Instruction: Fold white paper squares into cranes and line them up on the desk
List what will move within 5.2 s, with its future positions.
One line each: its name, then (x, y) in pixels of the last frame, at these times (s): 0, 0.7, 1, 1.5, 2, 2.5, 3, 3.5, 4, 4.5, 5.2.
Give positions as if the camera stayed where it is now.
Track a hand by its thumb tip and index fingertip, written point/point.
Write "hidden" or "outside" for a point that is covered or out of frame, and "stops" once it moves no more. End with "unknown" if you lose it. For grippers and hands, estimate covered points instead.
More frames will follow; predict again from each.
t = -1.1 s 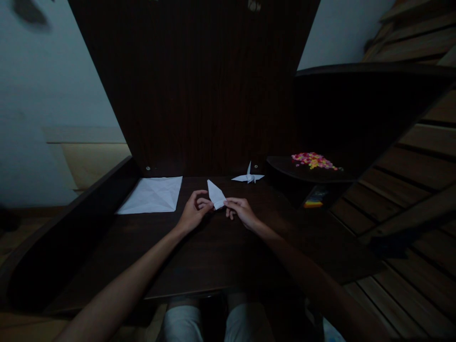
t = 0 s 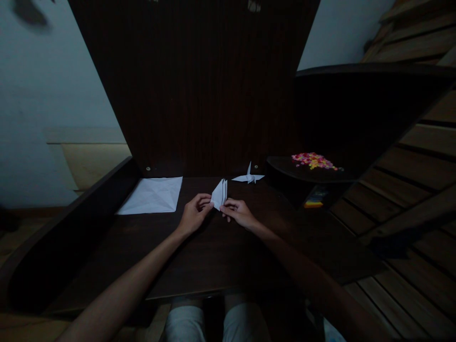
white origami paper crane: (219, 195) (223, 196) (220, 196) (221, 197) (220, 199) (221, 204) (222, 209) (220, 210) (220, 213) (219, 218) (217, 205)
left hand: (214, 204)/(212, 199) (219, 211)/(219, 200) (218, 209)/(221, 210) (216, 207)/(215, 197) (216, 208)/(216, 205) (216, 208)/(218, 197) (218, 209)/(221, 199) (215, 210)/(222, 201) (219, 210)/(222, 206) (218, 210)/(223, 203) (217, 208)/(213, 194)
right hand: (220, 209)/(220, 211) (221, 210)/(220, 209) (222, 208)/(223, 210) (221, 208)/(223, 208) (220, 210)/(225, 206) (223, 204)/(222, 207) (224, 203)/(222, 208) (223, 203)/(220, 207) (222, 206)/(220, 209) (222, 205)/(222, 210) (219, 213)/(221, 199)

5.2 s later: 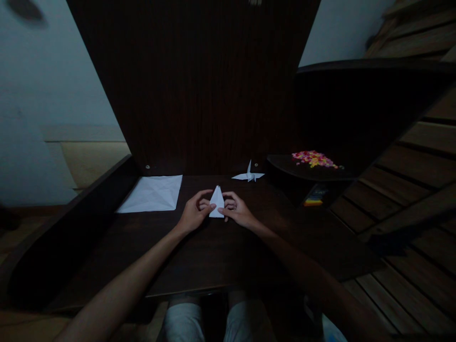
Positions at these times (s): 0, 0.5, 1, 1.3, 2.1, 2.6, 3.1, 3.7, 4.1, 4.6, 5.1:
left hand: (217, 206)/(213, 192) (218, 208)/(213, 194) (217, 208)/(212, 193) (216, 208)/(212, 193) (216, 207)/(212, 187) (216, 206)/(212, 200) (215, 207)/(217, 204) (216, 206)/(214, 202) (217, 207)/(212, 202) (215, 205)/(214, 203) (215, 203)/(218, 205)
right hand: (219, 211)/(221, 198) (222, 205)/(224, 196) (222, 207)/(220, 191) (222, 206)/(220, 190) (223, 205)/(221, 191) (223, 206)/(221, 190) (223, 205)/(221, 203) (222, 205)/(222, 201) (222, 205)/(228, 196) (224, 203)/(222, 203) (221, 208)/(220, 198)

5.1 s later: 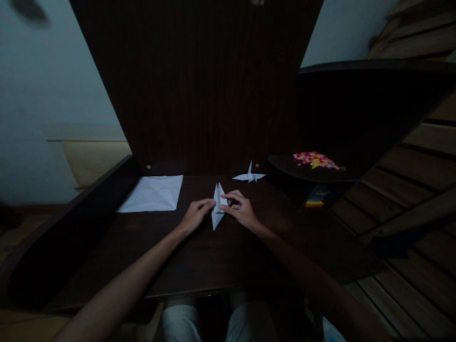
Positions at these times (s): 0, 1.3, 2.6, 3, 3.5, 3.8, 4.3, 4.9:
left hand: (216, 203)/(219, 205) (215, 204)/(214, 193) (216, 205)/(214, 200) (217, 206)/(208, 195) (218, 207)/(210, 196) (218, 208)/(210, 196) (218, 206)/(212, 196) (215, 204)/(213, 201)
right hand: (222, 208)/(221, 198) (223, 205)/(223, 187) (225, 207)/(221, 207) (224, 205)/(225, 195) (223, 206)/(226, 197) (222, 206)/(224, 208) (222, 206)/(227, 203) (223, 204)/(225, 204)

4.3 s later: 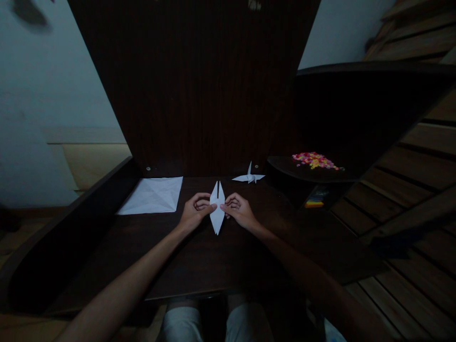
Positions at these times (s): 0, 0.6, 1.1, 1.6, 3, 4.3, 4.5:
white origami paper crane: (217, 208) (219, 207) (220, 208) (219, 207) (220, 218) (216, 209) (216, 209)
left hand: (218, 207)/(212, 198) (215, 205)/(213, 202) (219, 209)/(215, 203) (220, 210)/(219, 207) (224, 221)/(223, 217) (219, 210)/(217, 206) (220, 210)/(217, 206)
right hand: (222, 207)/(227, 204) (222, 206)/(225, 205) (223, 205)/(222, 208) (221, 210)/(220, 209) (231, 209)/(231, 204) (228, 202)/(229, 198) (229, 202)/(228, 197)

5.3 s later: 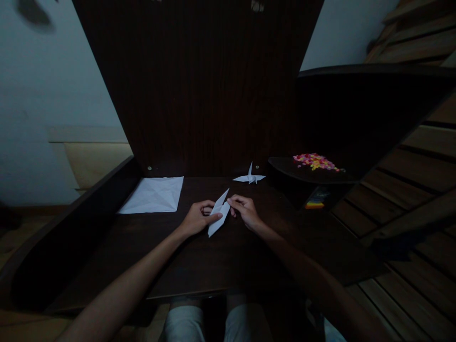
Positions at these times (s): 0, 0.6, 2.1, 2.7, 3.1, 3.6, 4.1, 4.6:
left hand: (223, 216)/(221, 211) (221, 209)/(218, 206) (217, 208)/(218, 206) (219, 208)/(211, 195) (221, 211)/(214, 195) (220, 211)/(213, 199) (220, 211)/(217, 206) (220, 210)/(217, 206)
right hand: (228, 200)/(228, 206) (222, 208)/(223, 207) (226, 201)/(226, 202) (223, 206)/(222, 208) (223, 206)/(223, 209) (224, 204)/(224, 208) stops

